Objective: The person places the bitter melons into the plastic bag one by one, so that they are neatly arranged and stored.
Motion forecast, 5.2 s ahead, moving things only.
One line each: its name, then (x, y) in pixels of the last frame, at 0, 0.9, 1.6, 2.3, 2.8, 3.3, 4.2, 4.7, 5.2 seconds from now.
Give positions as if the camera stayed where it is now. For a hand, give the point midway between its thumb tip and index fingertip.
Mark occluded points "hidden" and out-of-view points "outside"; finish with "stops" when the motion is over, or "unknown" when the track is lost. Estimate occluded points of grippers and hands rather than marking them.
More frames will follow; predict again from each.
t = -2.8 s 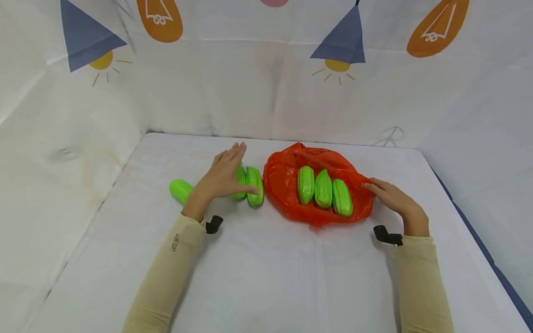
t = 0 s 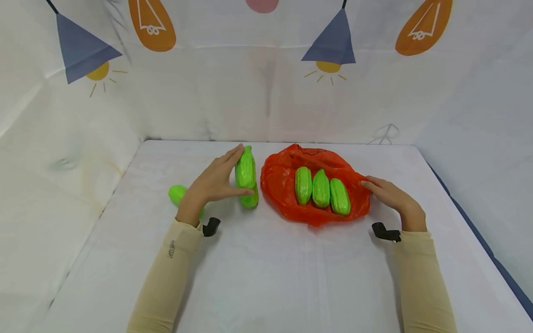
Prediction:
green bitter melon: (246, 170) (321, 177) (308, 183) (292, 187) (292, 188) (291, 187) stops
left hand: (249, 170) (329, 174) (313, 181) (294, 188) (296, 188) (296, 185) (307, 174) (297, 162) (265, 159)

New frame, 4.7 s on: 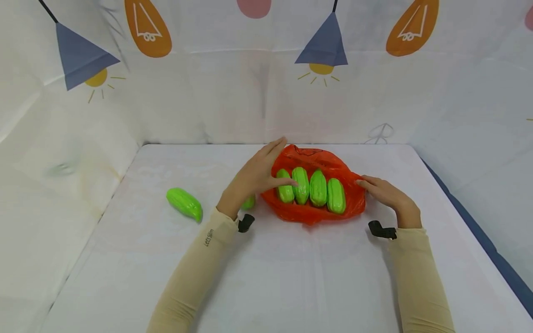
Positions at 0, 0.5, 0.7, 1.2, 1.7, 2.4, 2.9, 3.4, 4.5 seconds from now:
green bitter melon: (247, 195) (247, 195) (247, 195) (247, 195) (247, 195) (244, 191) (235, 177) (233, 175) (271, 152)
left hand: (293, 162) (261, 160) (249, 170) (246, 193) (245, 193) (245, 192) (235, 179) (233, 177) (271, 152)

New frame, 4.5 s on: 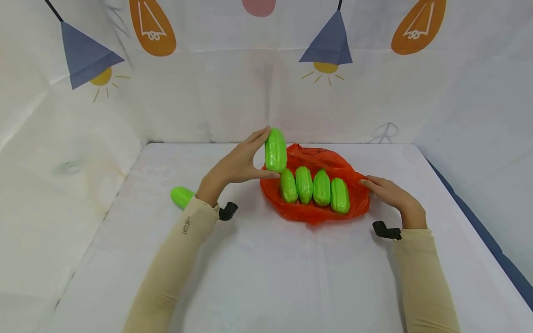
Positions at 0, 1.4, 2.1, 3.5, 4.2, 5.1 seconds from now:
green bitter melon: (276, 151) (314, 182) (320, 184) stops
left hand: (276, 151) (320, 182) (322, 185) (312, 173) (250, 148) (190, 185)

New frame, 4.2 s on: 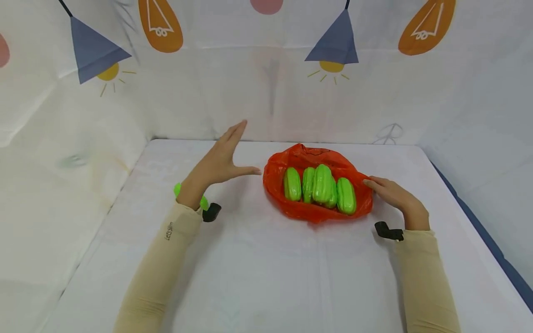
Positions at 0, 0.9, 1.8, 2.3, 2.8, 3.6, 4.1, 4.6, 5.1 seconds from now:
green bitter melon: (192, 197) (192, 197) (193, 191) (191, 184) (191, 184) (193, 182) (202, 176) (225, 163) (296, 154)
left hand: (254, 145) (193, 182) (191, 180) (188, 180) (189, 180) (189, 184) (199, 178) (225, 164) (297, 157)

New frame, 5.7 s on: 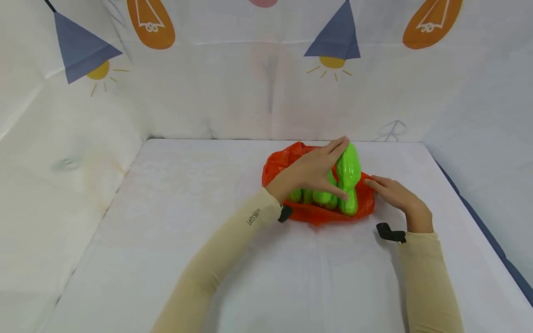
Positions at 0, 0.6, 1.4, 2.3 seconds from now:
green bitter melon: (349, 166) (346, 188) (342, 184) (341, 184)
left hand: (353, 170) (354, 187) (346, 187) (343, 182)

